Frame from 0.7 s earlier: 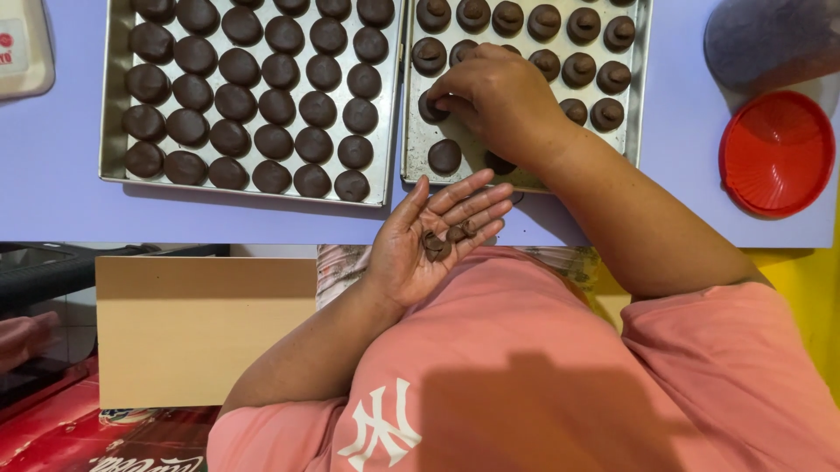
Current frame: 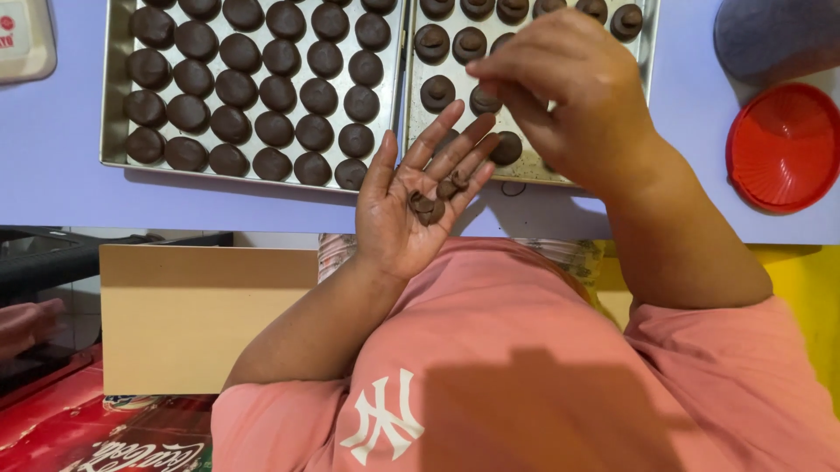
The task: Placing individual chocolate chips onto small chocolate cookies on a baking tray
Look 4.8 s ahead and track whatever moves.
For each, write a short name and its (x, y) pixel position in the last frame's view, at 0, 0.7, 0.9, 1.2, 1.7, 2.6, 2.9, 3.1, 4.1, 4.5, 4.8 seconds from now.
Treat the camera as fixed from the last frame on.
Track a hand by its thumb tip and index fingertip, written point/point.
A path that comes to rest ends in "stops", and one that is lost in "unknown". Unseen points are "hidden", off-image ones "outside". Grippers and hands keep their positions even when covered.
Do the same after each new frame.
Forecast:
handful of chocolate chips: (432, 205) (454, 220) (452, 225) (444, 248) (443, 258) (476, 204) (440, 194) (424, 189) (463, 183) (494, 182) (486, 179)
chocolate chip: (459, 180) (501, 178) (500, 183) (491, 133) (443, 147) hidden hidden hidden hidden hidden hidden
chocolate chip: (446, 190) (472, 207) (470, 213) (462, 239) (462, 252) (493, 190) (559, 127) (512, 143) hidden hidden hidden
chocolate chip: hidden hidden hidden hidden hidden hidden hidden hidden hidden (515, 185) (622, 127)
left hand: (395, 133)/(462, 109) (429, 144)/(492, 127) (430, 151)/(490, 136) (437, 179)/(492, 176) (449, 197)/(498, 203) (450, 122)/(522, 104) (404, 123)/(467, 92) (378, 118)/(439, 78) (425, 105)/(489, 69) (466, 100)/(533, 68) (462, 101)/(524, 70)
right hand: (479, 78)/(469, 78) (513, 171)/(498, 167) (508, 179)/(497, 168) (493, 142)/(482, 124) (447, 144)/(442, 140) (506, 193)/(498, 178) (559, 137)/(556, 116) (524, 143)/(521, 134) (541, 134)/(536, 121) (519, 192)/(516, 171) (604, 138)/(615, 125)

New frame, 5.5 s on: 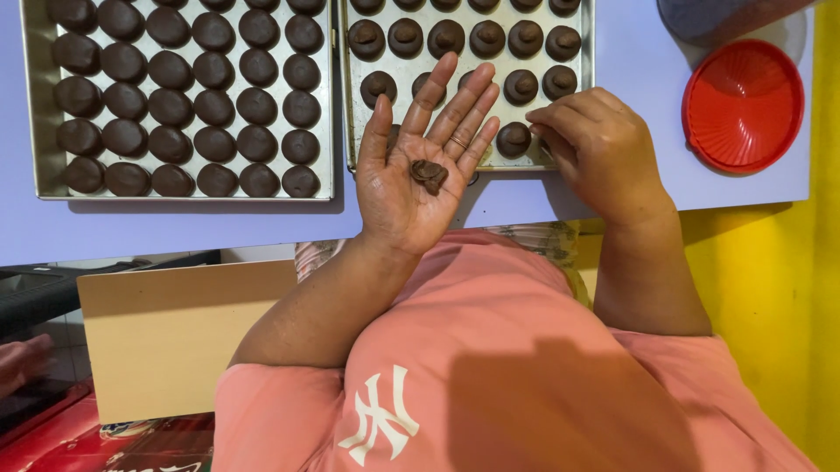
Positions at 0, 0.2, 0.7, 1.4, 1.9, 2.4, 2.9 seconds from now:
handful of chocolate chips: (428, 174) (433, 174) (438, 175) (464, 188) (452, 180) (454, 178) hidden
chocolate chip: (534, 126) (518, 135) stops
chocolate chip: hidden hidden hidden (463, 169) (568, 126) (566, 134) (559, 132)
left hand: (386, 97)/(452, 60) (391, 97)/(457, 60) (398, 93)/(466, 58) (436, 102)/(509, 84) (417, 103)/(486, 75) (419, 95)/(487, 71) (210, 93)/(229, 68)
right hand: (530, 128)/(530, 119) (531, 137)/(524, 131) (526, 125)/(521, 121) (472, 168)/(467, 161) (569, 126)/(577, 118) (568, 134)/(572, 126) (565, 132)/(569, 126)

